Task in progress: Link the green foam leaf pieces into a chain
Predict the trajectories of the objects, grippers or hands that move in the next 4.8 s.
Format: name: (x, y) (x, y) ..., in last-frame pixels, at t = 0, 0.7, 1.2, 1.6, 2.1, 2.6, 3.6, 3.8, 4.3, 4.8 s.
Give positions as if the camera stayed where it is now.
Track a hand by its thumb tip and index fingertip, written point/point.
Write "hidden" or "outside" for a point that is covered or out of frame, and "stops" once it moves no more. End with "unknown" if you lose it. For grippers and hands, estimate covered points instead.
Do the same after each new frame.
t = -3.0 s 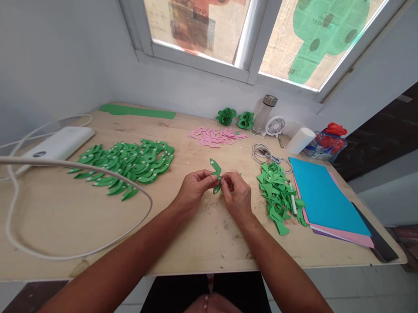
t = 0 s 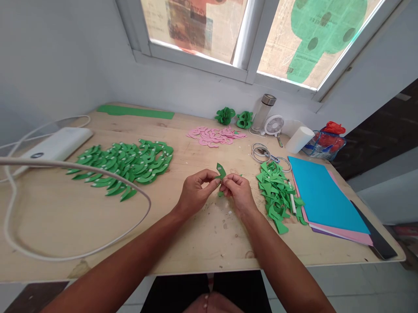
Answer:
curvy green foam leaf piece: (222, 176) (222, 177) (222, 176) (220, 175) (223, 177) (222, 176) (217, 175) (218, 175) (217, 175) (213, 173)
left hand: (220, 181)/(220, 185) (220, 182)/(221, 185) (221, 182)/(221, 186) (221, 179)/(219, 182) (221, 182)/(221, 185) (222, 182)/(221, 185) (219, 177)/(216, 180) (219, 177)/(216, 181) (219, 177)/(216, 181) (213, 173)/(210, 176)
right hand: (223, 180)/(222, 184) (224, 180)/(224, 185) (224, 181)/(224, 185) (224, 181)/(223, 184) (224, 182)/(224, 186) (224, 183)/(224, 185) (222, 182)/(221, 182) (222, 182)/(221, 183) (222, 182)/(220, 184) (215, 189)/(216, 194)

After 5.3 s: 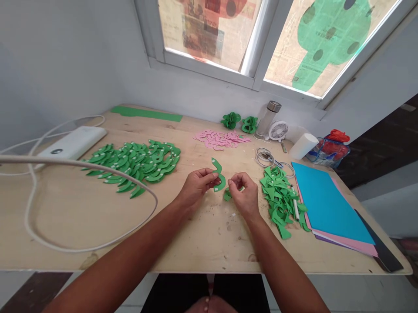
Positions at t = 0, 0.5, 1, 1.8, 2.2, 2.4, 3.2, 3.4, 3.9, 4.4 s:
curvy green foam leaf piece: (219, 175) (225, 181) (224, 188) (223, 195) (223, 195) (224, 194) (223, 191) stops
left hand: (221, 175)/(217, 177) (226, 182)/(222, 185) (225, 180)/(224, 182) (227, 180)/(224, 184) (226, 179)/(223, 185) (224, 178)/(223, 181) stops
right hand: (231, 182)/(232, 185) (233, 178)/(230, 180) (227, 182)/(227, 186) (225, 184)/(225, 187) stops

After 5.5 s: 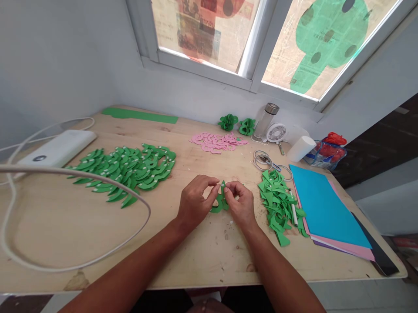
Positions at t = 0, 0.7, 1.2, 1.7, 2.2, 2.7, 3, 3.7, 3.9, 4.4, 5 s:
curvy green foam leaf piece: (221, 197) (220, 199) (223, 196) (226, 193) (222, 183) (229, 178) (231, 177) (232, 176) (232, 176) stops
left hand: (219, 187)/(220, 186) (219, 189)/(221, 192) (215, 185)/(214, 190) (221, 186)/(222, 192) (220, 184)/(219, 189) (224, 189)/(224, 193) (225, 191)/(225, 195) (223, 189)/(222, 193) (224, 189)/(222, 194) (223, 187)/(222, 192) (220, 190)/(223, 186)
right hand: (225, 190)/(223, 192) (224, 191)/(221, 193) (228, 187)/(227, 189) (233, 183)/(232, 184) (228, 186)/(225, 188) (228, 185)/(228, 191) (232, 184)/(229, 189) (226, 188)/(227, 193) stops

